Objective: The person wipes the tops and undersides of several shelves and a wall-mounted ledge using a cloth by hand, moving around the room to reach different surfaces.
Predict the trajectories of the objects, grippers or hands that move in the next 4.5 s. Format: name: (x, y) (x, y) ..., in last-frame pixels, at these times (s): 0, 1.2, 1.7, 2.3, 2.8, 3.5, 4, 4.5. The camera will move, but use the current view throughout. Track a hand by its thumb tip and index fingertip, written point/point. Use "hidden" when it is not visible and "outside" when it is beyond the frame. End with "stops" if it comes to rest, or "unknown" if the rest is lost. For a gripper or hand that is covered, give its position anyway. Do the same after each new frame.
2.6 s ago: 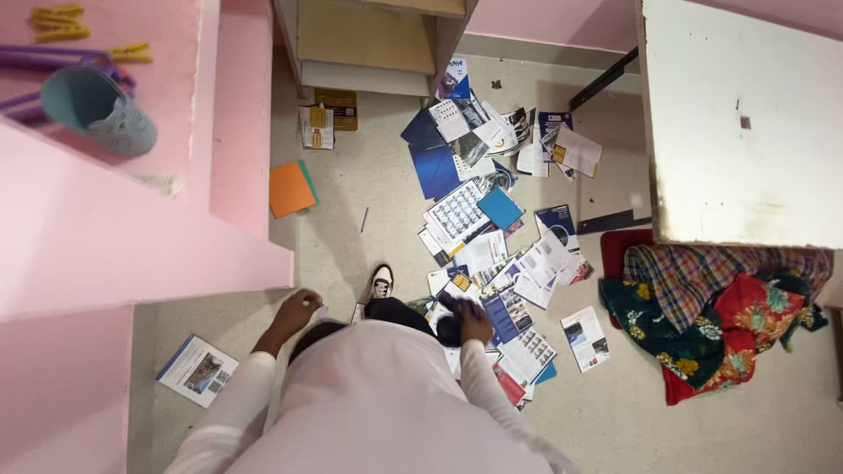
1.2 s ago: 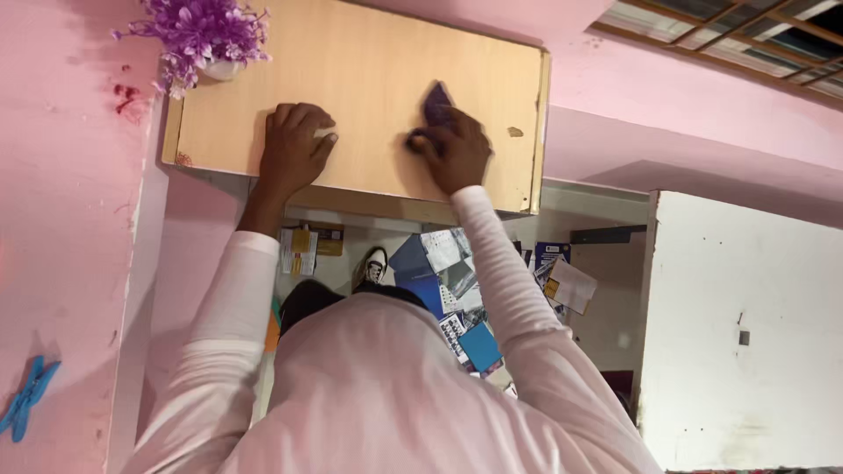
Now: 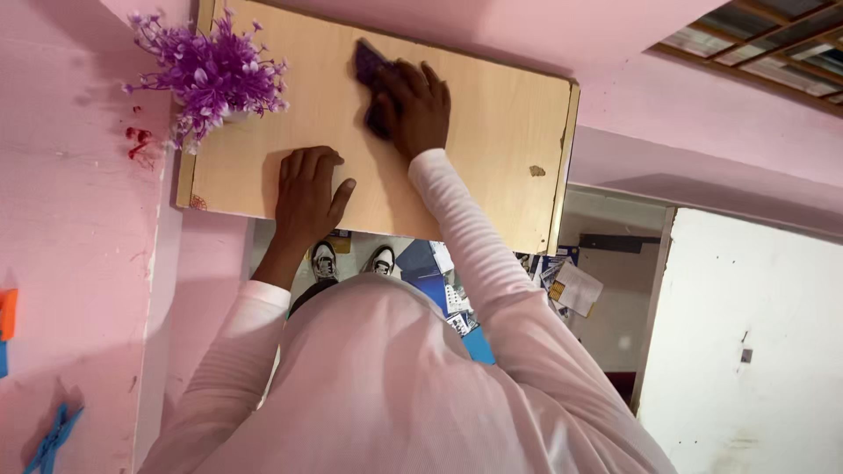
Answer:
purple checked cloth: (377, 87) (561, 131) (480, 211) (319, 147) (469, 111) (491, 191) (318, 166) (303, 158)
left hand: (355, 179)/(339, 158) (350, 180)/(340, 174) (354, 180)/(342, 173) (339, 189)/(322, 163) (345, 190)/(328, 170) (351, 188)/(335, 180) (320, 198)/(304, 174) (317, 200)/(299, 177)
right hand: (378, 95)/(378, 69) (570, 131)/(577, 128) (480, 229)/(484, 215) (329, 170)/(326, 148) (463, 123)/(467, 110) (487, 205)/(492, 194) (313, 196)/(308, 171) (313, 175)/(303, 158)

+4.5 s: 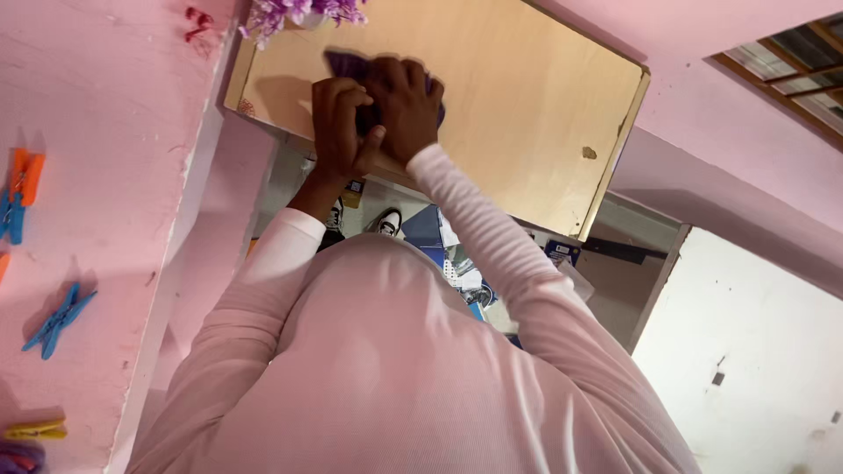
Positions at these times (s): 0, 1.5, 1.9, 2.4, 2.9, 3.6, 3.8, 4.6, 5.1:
purple checked cloth: (365, 82) (329, 426) outside outside outside outside outside outside outside
left hand: (385, 122)/(368, 96) (463, 350)/(469, 343) (443, 380)/(440, 362) outside/(473, 458) outside outside outside outside outside
right hand: (371, 103)/(365, 81) (333, 433)/(331, 428) outside outside outside outside outside outside outside

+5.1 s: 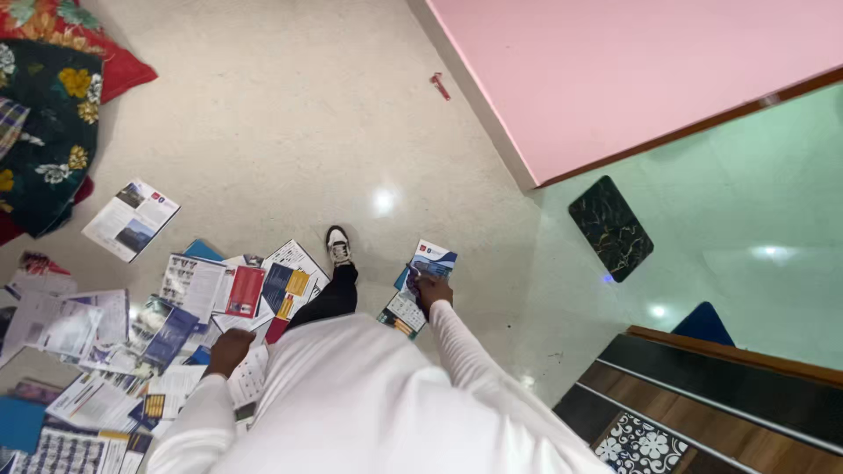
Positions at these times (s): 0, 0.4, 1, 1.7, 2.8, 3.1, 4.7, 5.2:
purple checked cloth: (415, 283) (426, 181) (404, 32) outside outside outside hidden hidden
left hand: (265, 323)/(260, 325) (277, 189)/(275, 192) (270, 73)/(264, 84) outside outside outside unknown
right hand: (416, 272)/(419, 271) (429, 177)/(431, 178) (404, 20)/(406, 26) outside outside outside unknown

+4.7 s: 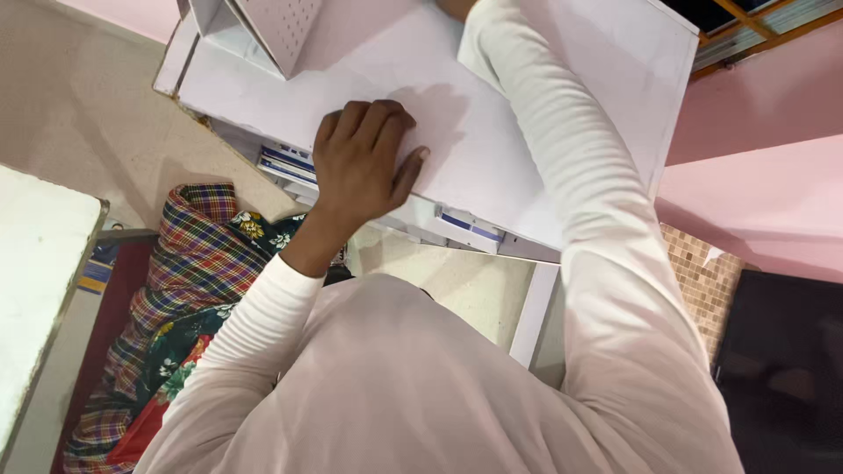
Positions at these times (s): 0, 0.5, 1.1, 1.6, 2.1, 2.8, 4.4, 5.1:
purple checked cloth: hidden hidden (608, 134) (584, 69) (449, 44) (627, 182) (378, 75) (629, 174)
left hand: (419, 147)/(402, 122) (415, 138)/(401, 118) (420, 127)/(400, 120) (422, 129)/(403, 121) (427, 133)/(399, 101) (437, 139)/(404, 115) (424, 179)/(393, 109) (432, 168)/(409, 129)

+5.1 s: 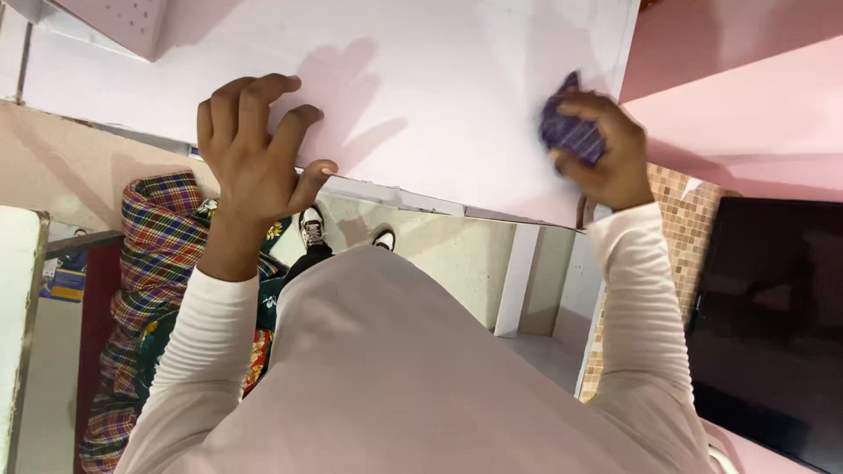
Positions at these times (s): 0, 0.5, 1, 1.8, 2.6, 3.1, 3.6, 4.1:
purple checked cloth: (570, 128) (402, 37) (398, 86) (391, 160) (461, 184) (516, 221) (496, 394) (410, 471)
left hand: (336, 152)/(311, 106) (333, 147)/(311, 107) (338, 148)/(314, 112) (336, 147)/(319, 108) (321, 133)/(314, 113) (334, 160)/(333, 153) (510, 320)/(510, 312) (437, 300)/(426, 287)
right hand: (543, 158)/(552, 109) (402, 98)/(388, 44) unknown

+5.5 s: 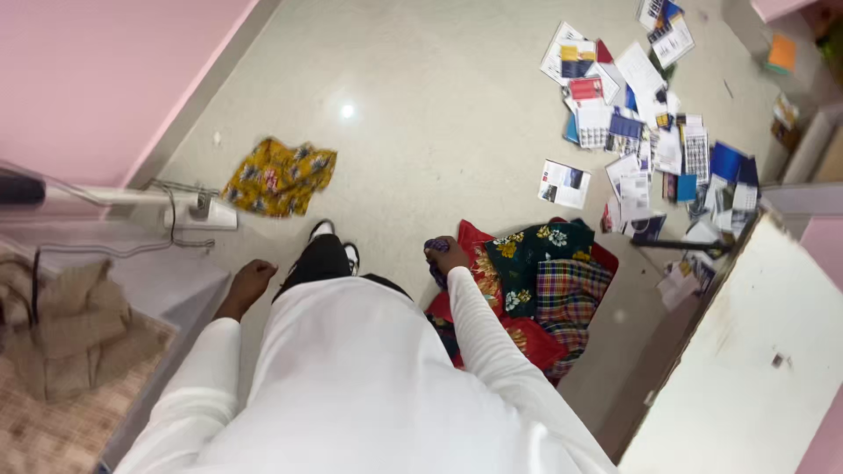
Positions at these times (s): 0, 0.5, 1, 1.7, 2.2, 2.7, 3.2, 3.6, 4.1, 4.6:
purple checked cloth: (436, 258) (466, 188) (525, 89) outside outside outside outside outside outside outside
left hand: (280, 263)/(274, 264) (332, 119)/(324, 127) outside outside outside outside outside outside outside outside
right hand: (425, 250)/(438, 238) (453, 179)/(466, 174) (520, 77)/(528, 85) outside outside outside outside outside outside outside

